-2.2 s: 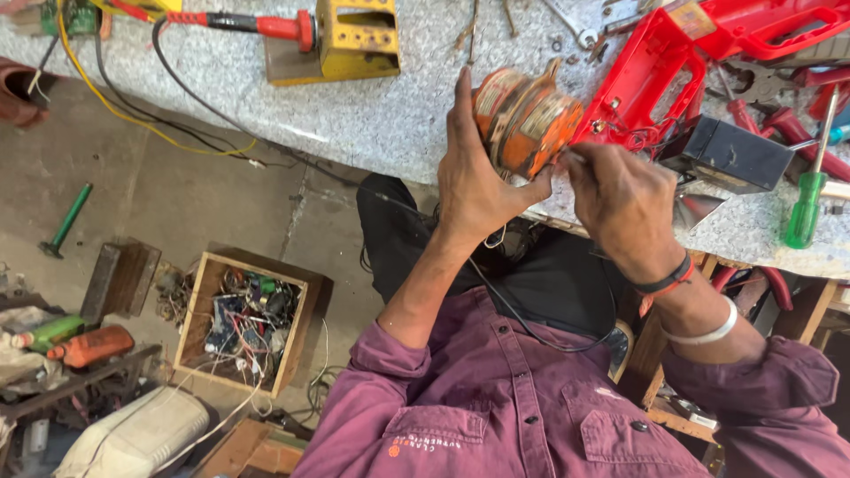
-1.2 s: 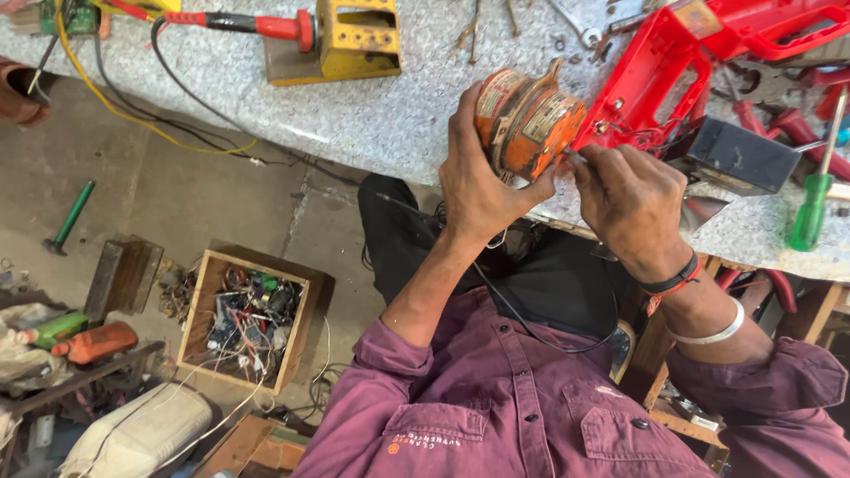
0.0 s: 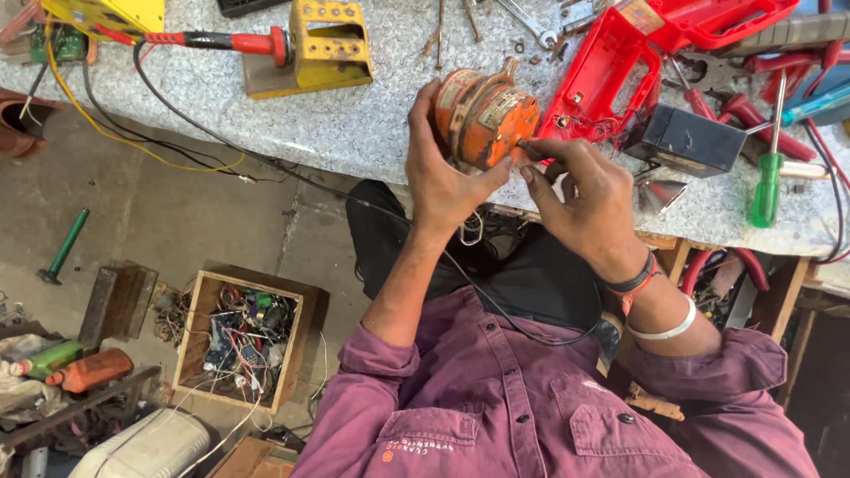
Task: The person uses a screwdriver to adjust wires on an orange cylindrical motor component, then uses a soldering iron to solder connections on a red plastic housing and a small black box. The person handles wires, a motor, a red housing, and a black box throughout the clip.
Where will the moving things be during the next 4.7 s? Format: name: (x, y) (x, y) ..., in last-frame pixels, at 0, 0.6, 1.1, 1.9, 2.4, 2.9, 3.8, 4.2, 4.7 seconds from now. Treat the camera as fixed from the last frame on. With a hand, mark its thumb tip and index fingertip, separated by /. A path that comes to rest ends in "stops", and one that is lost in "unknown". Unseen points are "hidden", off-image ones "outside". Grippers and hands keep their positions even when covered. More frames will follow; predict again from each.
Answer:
orange cylindrical motor: (486, 119) (486, 134) (488, 137) (505, 141) (518, 141) (517, 143) (517, 147) (518, 148) (527, 149)
left hand: (517, 156)/(438, 79) (478, 185)/(492, 86) (510, 188)/(486, 104) (505, 197)/(518, 126) (516, 196)/(533, 126) (515, 197)/(531, 127) (515, 197)/(536, 134) (516, 198)/(538, 135) (521, 203)/(547, 134)
right hand: (531, 170)/(534, 145) (543, 62)/(549, 57) (557, 52)/(566, 52) (542, 136)/(543, 119) unknown

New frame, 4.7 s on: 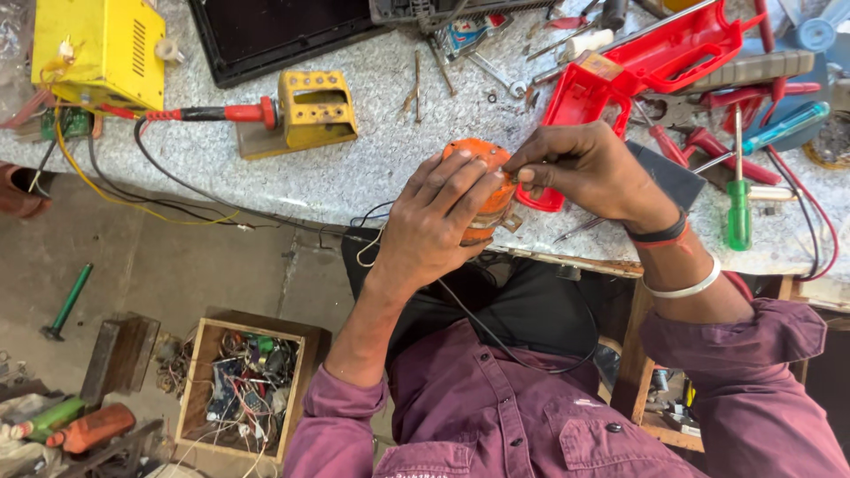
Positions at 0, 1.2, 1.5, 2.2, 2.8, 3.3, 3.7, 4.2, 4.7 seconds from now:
left hand: (487, 240)/(498, 174) (490, 234)/(496, 174) (488, 222)/(489, 160) (489, 236)/(496, 175) (493, 239)/(499, 177) (490, 239)/(497, 175) (490, 238)/(496, 175) stops
right hand: (520, 176)/(513, 169) (524, 174)/(520, 161) (521, 153)/(515, 150) (541, 164)/(537, 151) (542, 134)/(547, 126) (524, 168)/(525, 159) (531, 172)/(526, 159) (519, 175)/(529, 160) (518, 171)/(515, 171)

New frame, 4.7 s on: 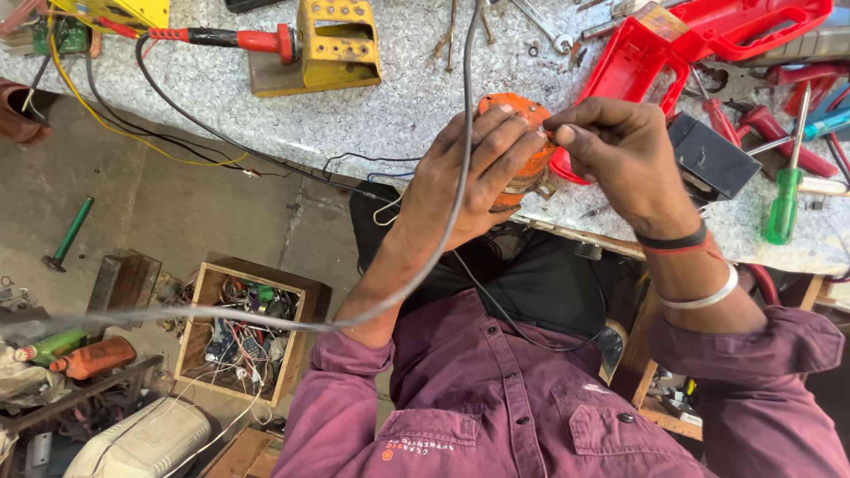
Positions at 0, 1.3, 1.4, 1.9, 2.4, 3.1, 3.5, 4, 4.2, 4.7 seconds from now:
orange cylindrical motor: (518, 149) (514, 147) (518, 149) (524, 149) (526, 149) (536, 139) (536, 146) (552, 161) (550, 161) (545, 162)
left hand: (516, 198)/(539, 132) (516, 197)/(527, 127) (518, 201)/(533, 128) (520, 204)/(542, 133) (523, 202)/(547, 131) (531, 194)/(560, 142) (532, 196)/(565, 164) (547, 208)/(579, 182) (549, 210)/(583, 181) (537, 209)/(573, 188)
right hand: (561, 131)/(556, 131) (674, 132)/(592, 141) (675, 138)/(591, 139) (668, 162)/(580, 136) (668, 153)/(581, 133) (595, 146)/(592, 116) (607, 163)/(566, 144) (587, 176)/(593, 183) (585, 171)/(601, 179) (585, 185)/(593, 174)

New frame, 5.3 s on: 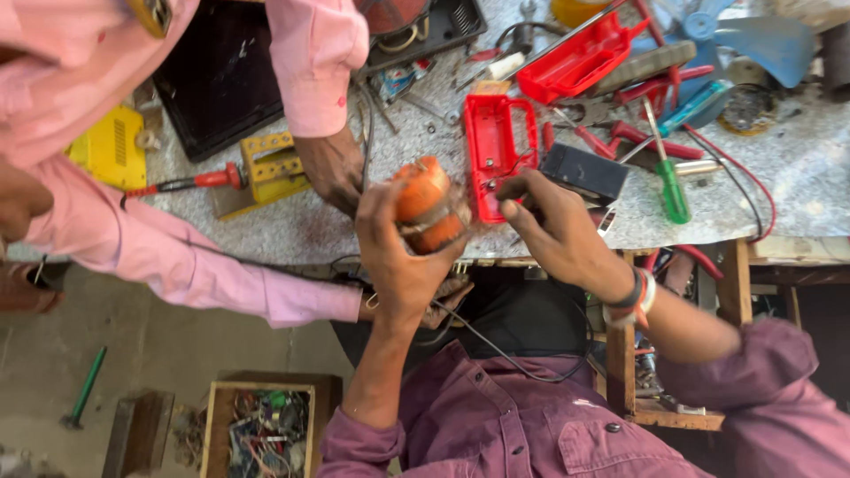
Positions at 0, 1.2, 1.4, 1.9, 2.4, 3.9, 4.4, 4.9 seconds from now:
orange cylindrical motor: (429, 206) (502, 207) (503, 210) (361, 255) (425, 254) (246, 284) (372, 241) (328, 291)
grey power cord with plug: (368, 146) (368, 146) (368, 146) (368, 146) (368, 146) (432, 189) (505, 215) (505, 215)
left hand: (470, 230)/(396, 183) (545, 247)/(447, 215) (551, 250)/(448, 218) (367, 330)/(326, 258) (435, 314)/(371, 250) (252, 371)/(225, 298) (335, 313)/(333, 218) (282, 317)/(311, 244)
right hand: (503, 209)/(505, 198) (562, 232)/(566, 222) (558, 244)/(581, 200) (554, 246)/(544, 220) (583, 255)/(576, 255) (447, 231)/(438, 216) (574, 344)/(549, 306) (600, 335)/(586, 329)

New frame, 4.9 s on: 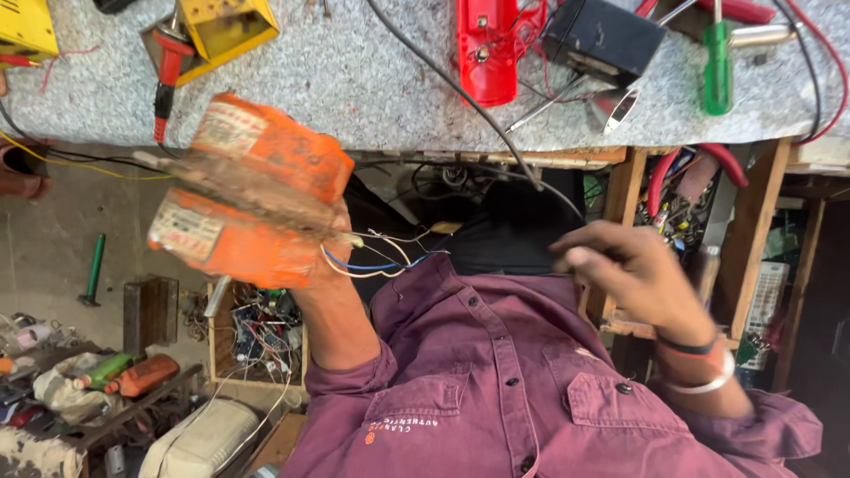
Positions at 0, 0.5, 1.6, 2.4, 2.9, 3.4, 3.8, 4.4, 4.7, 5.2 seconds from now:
orange cylindrical motor: (252, 193) (302, 204) (256, 23) outside outside outside outside outside stops
grey power cord with plug: (475, 106) (475, 106) (441, 55) (498, 24) (452, 22) (409, 52) (358, 130) (431, 176) (384, 102) (333, 109)
left hand: (195, 220)/(225, 134) (239, 237)/(275, 165) (388, 48)/outside outside (375, 20)/outside (349, 21)/outside outside/(338, 6) unknown
right hand: (571, 255)/(559, 247) (490, 208)/(492, 180) (537, 199)/(528, 195) (554, 160)/(572, 141) (519, 172)/(541, 174) (461, 204)/(479, 200) (374, 228)/(371, 199) (501, 184)/(485, 180) (499, 170)/(489, 172) (487, 195)/(484, 190)

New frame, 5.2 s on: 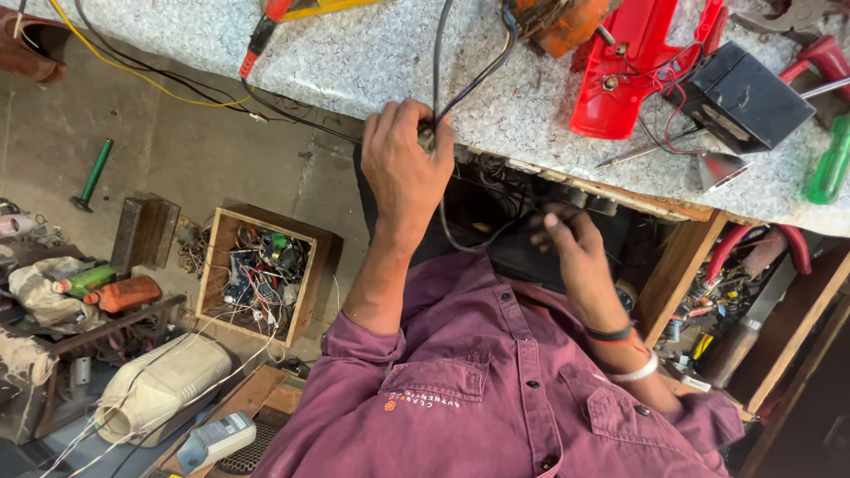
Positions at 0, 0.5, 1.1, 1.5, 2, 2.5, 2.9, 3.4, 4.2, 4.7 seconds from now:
orange cylindrical motor: (560, 21) (560, 21) (560, 21) (560, 21) (560, 21) (560, 21) (560, 21) (560, 21) outside outside
red and black soldering iron: (268, 20) (268, 20) (268, 20) (268, 20) outside (225, 84) (772, 174) outside outside outside
grey power cord with plug: (436, 100) (504, 66) (386, 12) (515, 72) stops
left hand: (445, 121)/(427, 113) (564, 157)/(551, 138) (395, 95)/(371, 91) (363, 74)/(337, 73) (287, 20)/outside (277, 117)/(271, 118) (755, 317)/(748, 199) (607, 136)/(607, 107) (579, 26)/outside outside
right hand: (550, 220)/(546, 212) (559, 197)/(570, 155) (526, 209)/(530, 192) (570, 208)/(570, 196) (612, 224)/(614, 218) (618, 239)/(625, 214) (724, 200)/(750, 178) outside outside outside

